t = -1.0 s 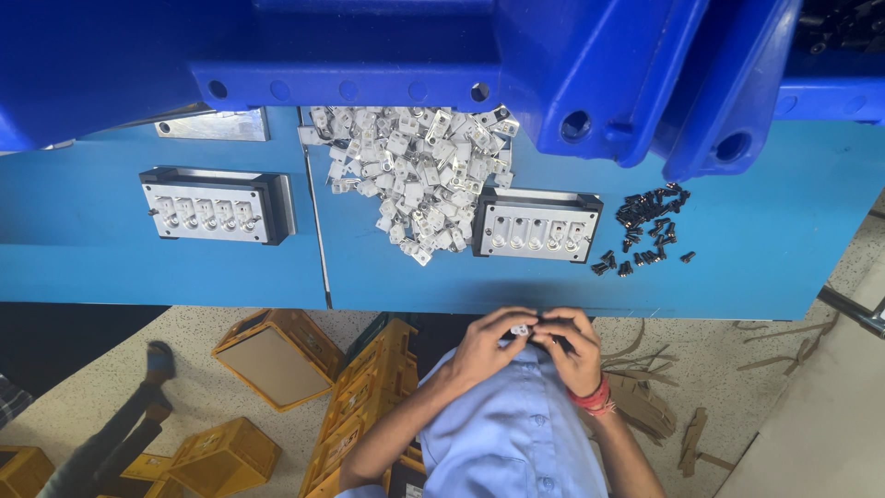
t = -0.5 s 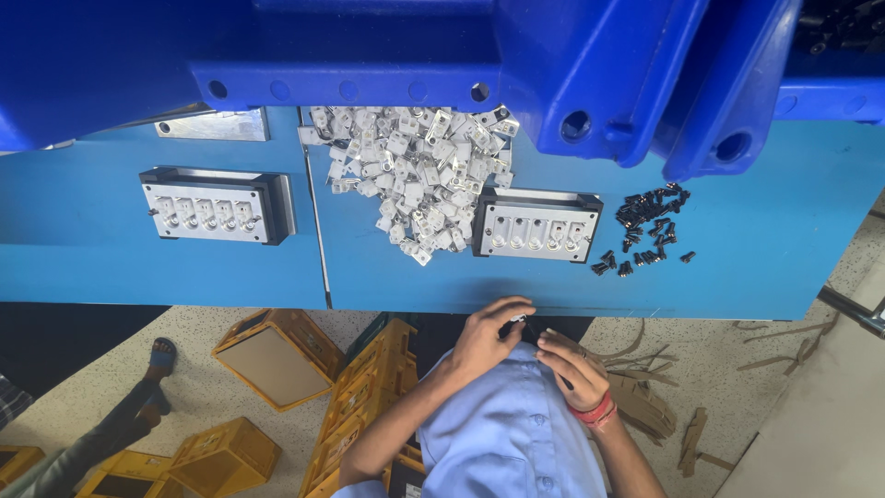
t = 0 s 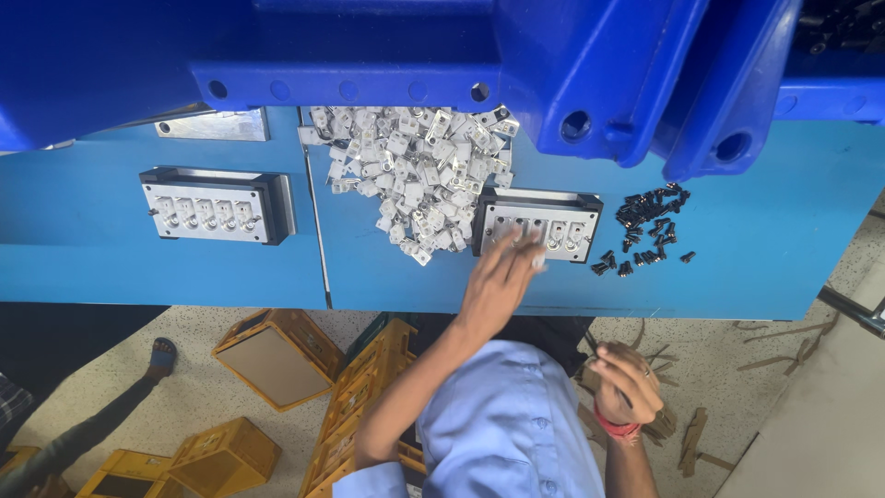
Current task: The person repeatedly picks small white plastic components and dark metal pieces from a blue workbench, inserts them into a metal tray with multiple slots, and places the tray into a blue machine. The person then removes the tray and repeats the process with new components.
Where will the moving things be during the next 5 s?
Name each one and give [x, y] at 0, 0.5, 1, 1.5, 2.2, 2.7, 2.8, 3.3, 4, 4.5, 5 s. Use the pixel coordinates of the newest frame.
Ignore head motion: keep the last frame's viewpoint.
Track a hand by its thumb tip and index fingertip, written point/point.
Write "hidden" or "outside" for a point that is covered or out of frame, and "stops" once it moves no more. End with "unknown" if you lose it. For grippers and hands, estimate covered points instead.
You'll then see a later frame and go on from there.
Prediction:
small white component: [538, 263] [538, 230] stops
small white component: [422, 256] [425, 257] [427, 258] [469, 301] [477, 312] [484, 322] [482, 322] [495, 322] [520, 229] stops
small black screw: [597, 267] [597, 267] [573, 279] [505, 327] [503, 331] [487, 322] [487, 322] [503, 323] hidden hidden hidden
small black screw: [607, 256] [607, 256] [607, 256] [607, 256] [607, 256] [607, 256] [607, 256] [607, 256] [607, 256] [603, 258] [542, 311]
left hand: [535, 270]/[538, 248] [458, 261]/[449, 250] [438, 268]/[421, 261] [467, 302]/[465, 291] [493, 334]/[500, 323] [496, 329]/[494, 308] [494, 328]/[494, 309] [501, 329]/[511, 310] [507, 254]/[493, 225] [401, 245]/[378, 223] [393, 238]/[369, 226]
right hand: [594, 366]/[600, 362] [609, 300]/[614, 289] [573, 284]/[581, 276] [512, 332]/[509, 324] [498, 338]/[510, 327] [522, 360]/[511, 346] [520, 375]/[507, 358] [521, 362]/[512, 345] [620, 329]/[618, 319] [600, 266]/[614, 256] [545, 318]/[548, 308]

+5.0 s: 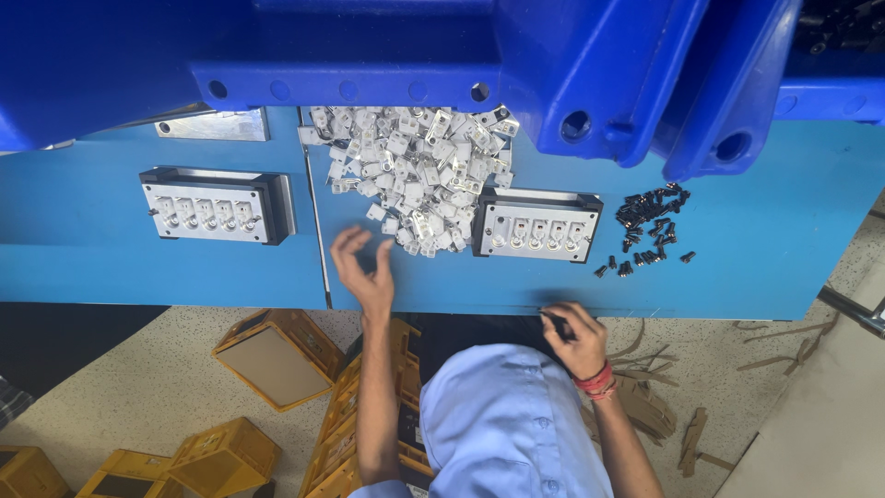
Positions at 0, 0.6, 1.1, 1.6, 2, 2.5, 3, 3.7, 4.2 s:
slotted metal tray: [539, 232] [539, 232] [539, 232] [539, 232] [539, 232] [539, 232] [539, 232] [540, 231] [222, 251]
small white component: [538, 231] [538, 231] [538, 231] [538, 231] [538, 231] [538, 231] [538, 231] [540, 228] [220, 245]
small white component: [520, 230] [520, 230] [520, 230] [520, 230] [520, 230] [520, 230] [520, 230] [521, 227] [199, 248]
small white component: [376, 212] [466, 303] [510, 313] [510, 317] [511, 323] [507, 276] [502, 228] [503, 225] [179, 251]
small black screw: [542, 311] [526, 331] [522, 329] [514, 317] [519, 323] hidden hidden hidden hidden
left hand: [393, 239]/[369, 227] [463, 303]/[461, 296] [511, 324]/[520, 301] [513, 324]/[521, 303] [511, 324]/[523, 305] [509, 250]/[498, 219] [518, 266]/[503, 226] [545, 262]/[541, 240] [247, 268]/[241, 254]
right hand: [545, 318]/[548, 309] [532, 335]/[531, 326] [527, 335]/[531, 328] [545, 352]/[543, 343] [535, 367]/[535, 356] [582, 346]/[586, 340] [577, 348]/[582, 342] [566, 344]/[569, 336] [569, 340]/[572, 332]

